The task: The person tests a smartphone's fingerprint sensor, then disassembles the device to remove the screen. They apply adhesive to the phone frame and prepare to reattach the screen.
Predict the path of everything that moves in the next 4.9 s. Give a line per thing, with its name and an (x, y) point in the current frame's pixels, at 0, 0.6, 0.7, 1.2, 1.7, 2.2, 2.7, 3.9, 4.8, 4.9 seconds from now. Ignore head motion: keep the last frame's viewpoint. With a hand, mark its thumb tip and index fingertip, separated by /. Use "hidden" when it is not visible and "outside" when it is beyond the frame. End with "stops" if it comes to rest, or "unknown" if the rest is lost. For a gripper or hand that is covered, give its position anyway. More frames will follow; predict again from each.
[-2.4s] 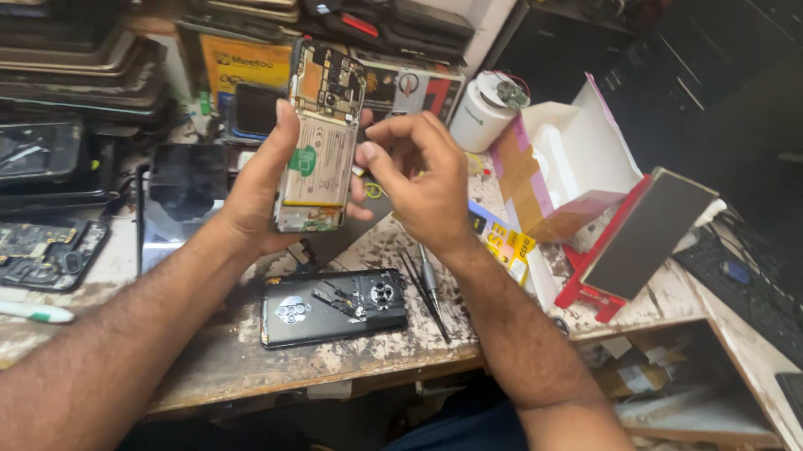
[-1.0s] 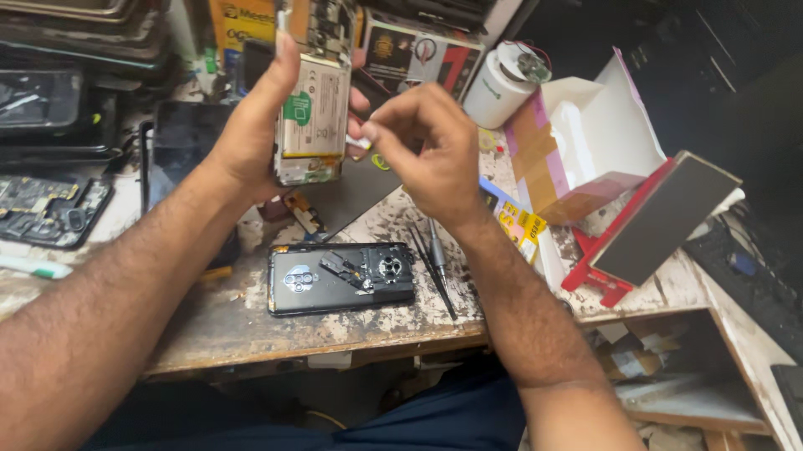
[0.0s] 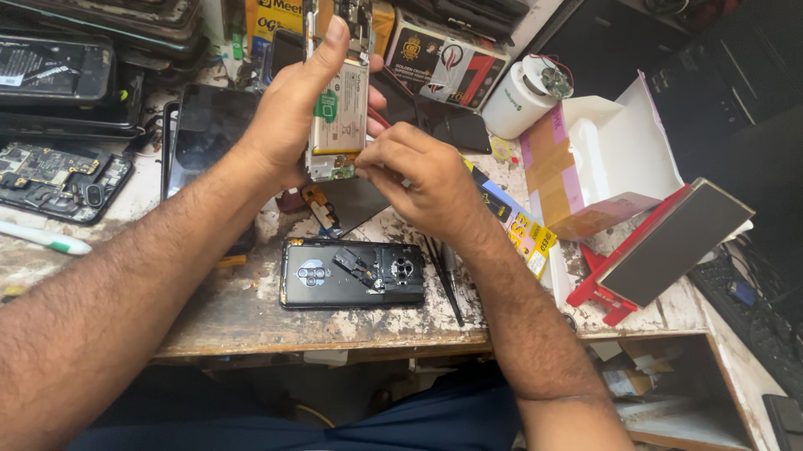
smartphone frame with battery: (339, 85) (328, 71) (328, 68) (332, 54) (322, 58) (319, 64) (311, 59) (275, 52) (299, 76) (300, 81)
phone screen panel with orange flex: hidden hidden hidden hidden hidden hidden (342, 51) (404, 46) (360, 69) (358, 75)
blue protective film: hidden hidden hidden hidden hidden hidden hidden (405, 39) (360, 60) (358, 66)
left hand: (330, 22)/(379, 65) outside/(367, 42) outside/(367, 36) outside/(357, 37) (356, 68)/(321, 34) (353, 70)/(322, 41) (357, 72)/(312, 34) (275, 29)/(299, 30) (298, 26)/(388, 34) (308, 29)/(388, 37)
right hand: (363, 172)/(364, 162) (371, 150)/(378, 126) (365, 153)/(367, 137) (362, 154)/(362, 132) (360, 162)/(363, 104) (372, 148)/(367, 101) (375, 141)/(370, 115) (410, 105)/(421, 87) (394, 140)/(391, 111) (394, 141)/(391, 111)

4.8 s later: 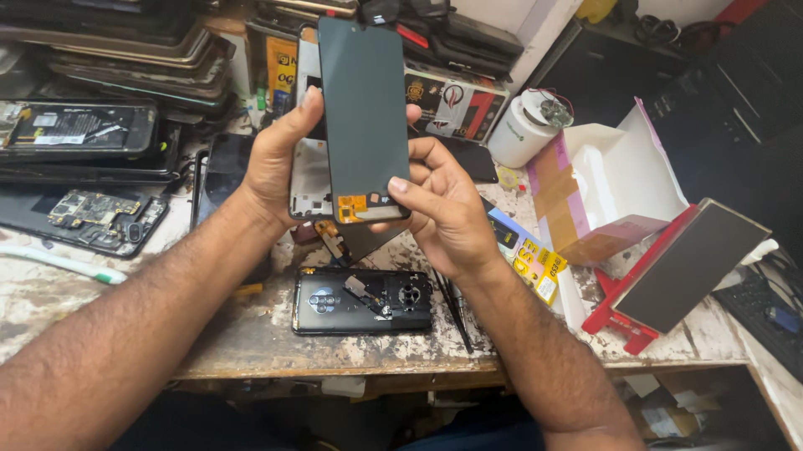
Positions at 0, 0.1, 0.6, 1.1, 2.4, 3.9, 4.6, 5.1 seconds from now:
smartphone frame with battery: (311, 132) (312, 135) (329, 136) (340, 141) (309, 141) (296, 117) (302, 99) (304, 89)
phone screen panel with orange flex: (365, 120) (364, 125) (369, 118) (379, 122) (348, 130) hidden hidden hidden
blue protective film: (365, 113) (364, 118) (368, 111) (377, 116) (348, 122) hidden hidden hidden
left hand: (308, 93)/(389, 89) (317, 93)/(389, 91) (354, 122)/(388, 103) (372, 146)/(382, 106) (317, 108)/(371, 108) (353, 160)/(316, 74) (360, 147)/(308, 61) (360, 142)/(319, 59)
right hand: (398, 180)/(395, 154) (399, 181)/(395, 154) (363, 203)/(375, 151) (380, 190)/(395, 168) (541, 124)/(518, 133) (353, 168)/(366, 171) (361, 154)/(377, 158) (361, 154)/(378, 158)

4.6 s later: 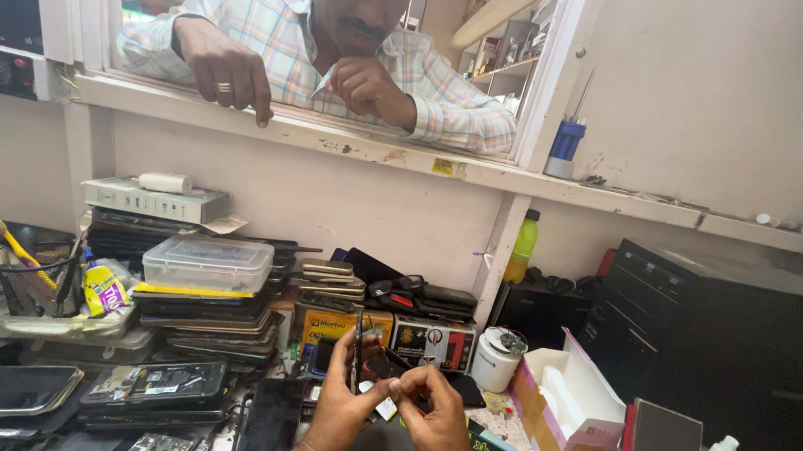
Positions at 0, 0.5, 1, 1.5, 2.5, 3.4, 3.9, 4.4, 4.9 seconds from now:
smartphone frame with battery: (356, 353) (358, 347) (364, 365) (377, 384) (375, 373) (384, 367) (385, 390) (401, 385) (400, 401)
phone screen panel with orange flex: hidden hidden (390, 352) (400, 370) (399, 359) (405, 364) (412, 383) (427, 400) (424, 414)
blue protective film: hidden hidden (390, 351) (400, 369) (398, 358) (407, 373) (412, 382) (420, 388) (428, 394)
left hand: (393, 382)/(361, 330) (393, 378)/(367, 329) (396, 371)/(387, 340) (401, 385)/(404, 358) (409, 393)/(391, 348) (421, 402)/(389, 347) (411, 403)/(407, 368) (430, 422)/(412, 360) (423, 434)/(418, 384)
right hand: (394, 388)/(406, 390) (393, 387)/(405, 389) (418, 393)/(427, 393) (406, 412)/(414, 392) (415, 407)/(425, 405) (424, 411)/(432, 395) (425, 391)/(433, 373) (437, 389)/(441, 388) (434, 394)/(435, 395)

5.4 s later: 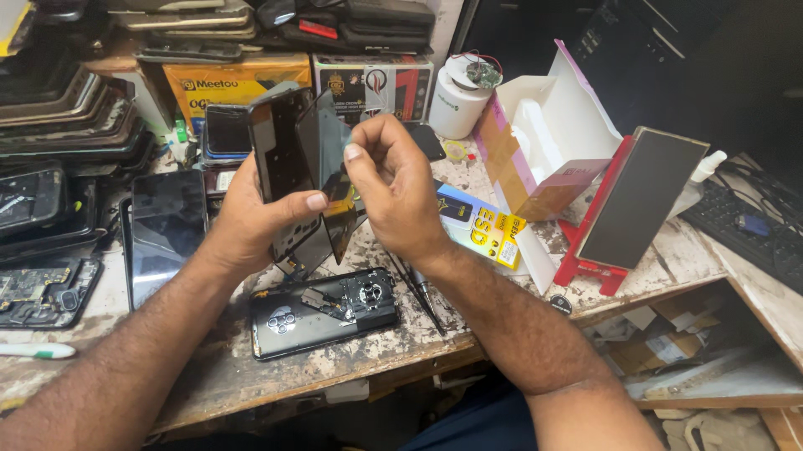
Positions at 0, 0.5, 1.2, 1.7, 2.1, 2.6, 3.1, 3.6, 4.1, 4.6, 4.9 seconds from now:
smartphone frame with battery: (286, 169) (272, 163) (202, 140) (164, 124) (156, 124) (151, 114) (226, 143) (233, 152) (235, 165) (224, 178) (201, 166)
phone screen panel with orange flex: (326, 175) (316, 167) (253, 128) (207, 105) (191, 98) (192, 84) (282, 129) (284, 137) (412, 147) (437, 210) (427, 222)
blue protective film: (334, 148) (337, 144) (323, 126) (321, 119) (330, 116) (403, 96) (401, 156) stops
left hand: (320, 201)/(310, 151) (305, 193)/(306, 138) (245, 153)/(256, 102) (208, 128)/(218, 69) (197, 119)/(207, 61) (177, 96)/(194, 52) (238, 122)/(256, 90) (263, 141)/(262, 105) (201, 128)/(221, 82) (155, 161)/(243, 104) (51, 111)/(240, 104)
right hand: (350, 150)/(353, 152) (359, 143)/(360, 145) (370, 137)/(374, 141) (373, 133)/(376, 135) (390, 123)/(391, 126) (456, 82)/(454, 85) (409, 106)/(420, 58) (293, 198)/(295, 89) (442, 198)/(440, 126) (452, 252)/(465, 202) (426, 244)/(443, 202)

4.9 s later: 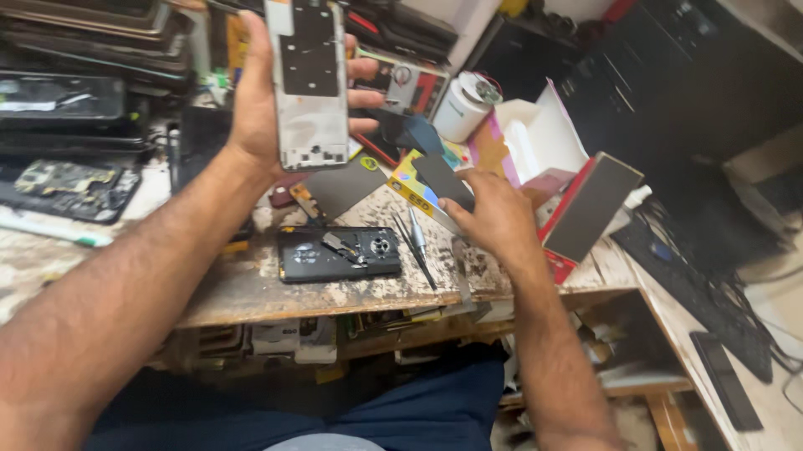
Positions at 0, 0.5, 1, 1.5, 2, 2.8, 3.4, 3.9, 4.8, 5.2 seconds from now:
smartphone frame with battery: (310, 81) (287, 202) (258, 287) (152, 315) (125, 367) outside outside outside (267, 287) (309, 289)
yellow glue tube: hidden hidden hidden hidden hidden outside outside outside (372, 243) (398, 233)
blue glue cap: hidden hidden hidden hidden hidden hidden hidden outside (301, 211) hidden
left hand: (232, 4)/(349, 44) (186, 161)/(318, 149) (169, 282)/(279, 227) (11, 339)/(175, 245) (110, 301)/(145, 303) outside outside outside (272, 284)/(296, 216) (314, 284)/(339, 226)
right hand: (439, 203)/(456, 173) (383, 279)/(380, 257) (335, 304)/(342, 318) (287, 326)/(296, 322) (444, 238)/(447, 228) (449, 257)/(453, 248) (442, 265)/(442, 253) (425, 250)/(421, 245) (396, 244)/(395, 229) (424, 223)/(400, 218)

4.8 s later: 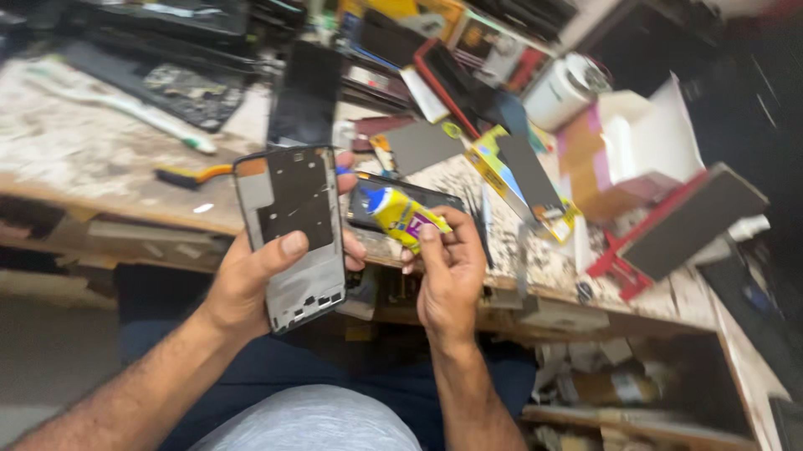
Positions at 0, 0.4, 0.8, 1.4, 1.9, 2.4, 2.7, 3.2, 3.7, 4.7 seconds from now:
smartphone frame with battery: (292, 238) (333, 251) (327, 246) (300, 256) (332, 282) (304, 277) (282, 295) (278, 332) (292, 339) (284, 331)
yellow glue tube: (406, 219) (434, 215) (437, 228) (475, 238) (455, 254) (372, 291) (353, 316) (351, 363) (355, 374) (358, 333)
blue glue cap: (344, 170) hidden hidden hidden hidden hidden (333, 245) (343, 304) (356, 316) (348, 306)
left hand: (298, 238)/(337, 173) (339, 249)/(377, 194) (314, 230)/(366, 192) (223, 211)/(330, 191) (276, 224)/(368, 217) (209, 229)/(352, 217) (186, 234)/(331, 248) (189, 272)/(340, 315) (221, 276)/(353, 329) (216, 280)/(341, 321)
right hand: (430, 226)/(433, 210) (464, 212)/(441, 201) (440, 218)/(423, 222) (488, 233)/(458, 230) (460, 251)/(450, 240) (348, 319)/(383, 299) (345, 365)/(365, 326) (372, 296)/(376, 283) (377, 310)/(379, 294) (415, 283)/(423, 280)

